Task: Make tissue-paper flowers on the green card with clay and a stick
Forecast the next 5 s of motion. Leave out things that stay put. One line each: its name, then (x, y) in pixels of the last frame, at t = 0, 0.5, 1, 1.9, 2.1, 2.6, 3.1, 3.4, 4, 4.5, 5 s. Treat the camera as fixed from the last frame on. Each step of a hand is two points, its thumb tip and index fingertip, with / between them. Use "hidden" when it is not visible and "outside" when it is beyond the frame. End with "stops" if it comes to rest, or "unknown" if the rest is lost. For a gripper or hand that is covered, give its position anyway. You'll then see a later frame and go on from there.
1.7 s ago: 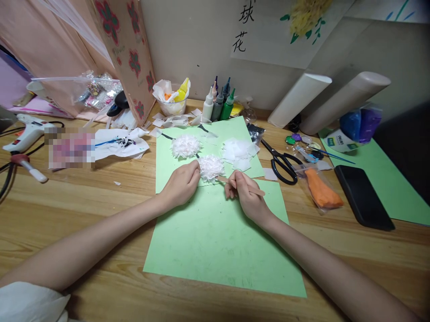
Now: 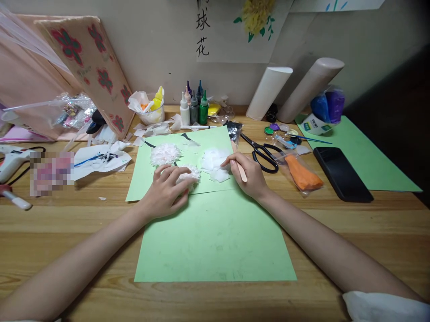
pointed wooden craft stick: (240, 167) (234, 174) (236, 172) (212, 172) (213, 171) (218, 198) (212, 195) (211, 193) (211, 194) (214, 182) (213, 184)
white tissue square: hidden (219, 174) (214, 174) (190, 184) (189, 184) (189, 183) (185, 183) hidden hidden hidden hidden
left hand: (186, 190)/(197, 182) (187, 188)/(195, 178) (188, 191)/(196, 178) (187, 193)/(195, 178) (187, 193)/(195, 178) (187, 193)/(195, 177) (188, 192)/(196, 177) (185, 182)/(188, 168) (179, 170)/(182, 161) stops
right hand: (231, 162)/(225, 167) (222, 177)/(222, 171) (225, 173)/(224, 172) (198, 182)/(206, 182) (197, 181)/(205, 179) (218, 196)/(208, 203) (205, 194)/(202, 198) (205, 192)/(202, 197) (206, 191)/(202, 197) (211, 171)/(205, 186) (211, 175)/(205, 190)

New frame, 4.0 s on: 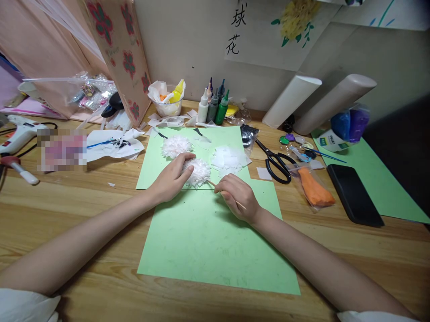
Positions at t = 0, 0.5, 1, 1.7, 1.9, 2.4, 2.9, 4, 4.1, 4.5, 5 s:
pointed wooden craft stick: (227, 195) (230, 183) (229, 186) (241, 171) (241, 174) (229, 182) (251, 167) (251, 158) (249, 157) (251, 160) (241, 171)
white tissue square: hidden hidden hidden hidden hidden (211, 176) (230, 163) (233, 158) (233, 157) (233, 160) (219, 172)
left hand: (194, 166)/(196, 157) (196, 168)/(196, 158) (195, 167)/(196, 158) (202, 180)/(199, 158) (203, 183)/(201, 158) (200, 180)/(201, 158) (200, 181)/(202, 161) (198, 180)/(201, 161) (198, 180)/(201, 161) (199, 180)/(201, 160) (204, 186)/(204, 157)
right hand: (223, 192)/(216, 197) (229, 171)/(218, 186) (229, 176)/(218, 190) (237, 178)/(234, 172) (236, 176)/(233, 176) (222, 183)/(217, 185) (240, 164)/(240, 163) (235, 162)/(245, 156) (235, 160)/(244, 153) (241, 158)/(244, 157) (228, 171)/(235, 168)

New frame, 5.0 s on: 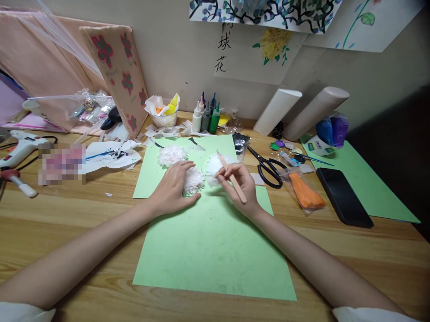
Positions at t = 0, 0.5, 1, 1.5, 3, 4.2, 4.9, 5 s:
pointed wooden craft stick: (232, 178) (216, 186) (234, 196) (223, 197) (223, 201) (233, 178) (230, 189) (219, 196)
green card with white tissue flowers: (187, 165) (187, 165) (187, 165) (187, 165) (187, 165) (187, 165) (181, 175) (183, 177)
pile of white tissue squares: (220, 166) (220, 166) (220, 166) (220, 166) (220, 166) (220, 166) (209, 169) (214, 174)
white tissue square: (212, 180) (201, 188) (202, 189) (199, 191) (197, 191) hidden hidden hidden
translucent tissue scrap: (198, 147) (198, 147) (198, 147) (198, 147) (198, 147) (198, 147) (199, 153) (202, 159)
left hand: (198, 193)/(198, 166) (193, 187)/(197, 167) (195, 186)/(198, 167) (195, 186)/(197, 167) (194, 185)/(193, 165) (158, 177)/(155, 160) (152, 190)/(154, 176) (148, 190)/(151, 176)
right hand: (220, 178)/(226, 176) (207, 190)/(210, 185) (237, 187)/(225, 202) (221, 190)/(215, 203) (217, 195)/(220, 208) (230, 173)/(223, 181) (223, 188)/(214, 188) (215, 195)/(205, 197)

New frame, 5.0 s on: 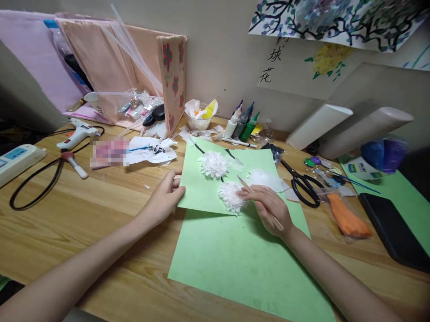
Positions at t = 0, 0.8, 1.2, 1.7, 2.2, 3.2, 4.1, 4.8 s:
pointed wooden craft stick: (261, 204) (292, 174) (250, 160) (263, 163) (247, 162) (342, 181) (297, 220) (302, 249)
green card with white tissue flowers: (228, 179) (235, 168) (235, 172) (230, 178) (233, 190) (242, 184) stops
pile of white tissue squares: (267, 182) (275, 171) (297, 168) stops
white tissue square: hidden hidden hidden hidden hidden (309, 176) (267, 219) (252, 214)
translucent tissue scrap: (236, 164) (239, 154) (233, 156) hidden hidden hidden hidden hidden
left hand: (189, 186)/(189, 173) (188, 175)/(178, 170) (188, 176)/(179, 171) (191, 184)/(182, 180) (189, 184)/(187, 196) (221, 204)/(231, 185) (260, 201)/(265, 197) (259, 200)/(265, 197)
right hand: (256, 203)/(244, 202) (280, 176)/(283, 173) (244, 165)/(243, 161) (254, 163)/(254, 162) (236, 164)/(241, 163) (314, 174)/(328, 183) (274, 220)/(284, 225) (302, 244)/(289, 255)

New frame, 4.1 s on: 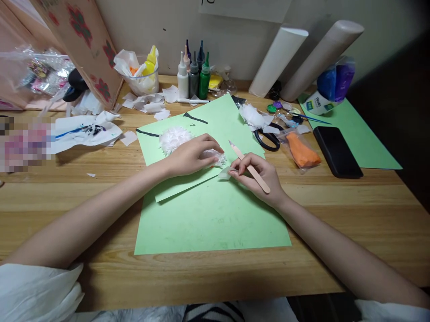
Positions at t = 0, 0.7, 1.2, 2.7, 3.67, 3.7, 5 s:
pointed wooden craft stick: (250, 167) (252, 191) (240, 186) (283, 136) (246, 168) (241, 176) (227, 185)
white tissue square: (224, 174) (213, 174) (212, 168) hidden hidden hidden hidden
white tissue square: hidden hidden hidden (269, 127) (214, 169) (209, 176) (199, 180)
left hand: (217, 159)/(223, 155) (216, 158)/(224, 154) (217, 158)/(224, 154) (214, 155)/(222, 143) (201, 175)/(203, 160) (202, 178)/(203, 165) (191, 178)/(190, 181)
right hand: (230, 173)/(240, 175) (249, 188)/(243, 200) (231, 181)/(233, 192) (264, 135)/(272, 136) (227, 168)/(237, 166) (220, 175)/(229, 173) (223, 179)/(217, 192)

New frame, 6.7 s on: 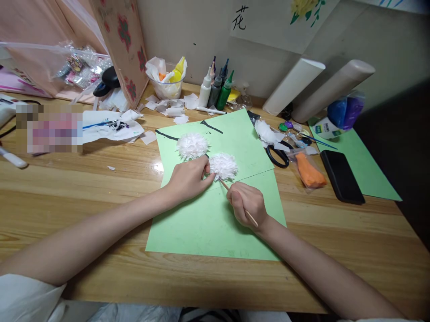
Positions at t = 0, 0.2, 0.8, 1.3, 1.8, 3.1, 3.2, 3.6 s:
pointed wooden craft stick: (239, 202) (237, 201) (237, 201) (235, 195) (277, 170) (295, 126) (293, 126) (284, 125)
left hand: (212, 173)/(205, 174) (213, 172)/(206, 173) (213, 172)/(205, 175) (213, 171)/(205, 174) (209, 173)/(206, 170) (209, 166)/(206, 165) stops
right hand: (232, 191)/(230, 206) (231, 191)/(227, 203) (231, 189)/(228, 203) (229, 183)/(226, 196) (266, 164)/(266, 173) (275, 129)/(286, 126) (275, 129)/(284, 125) (275, 129)/(276, 126)

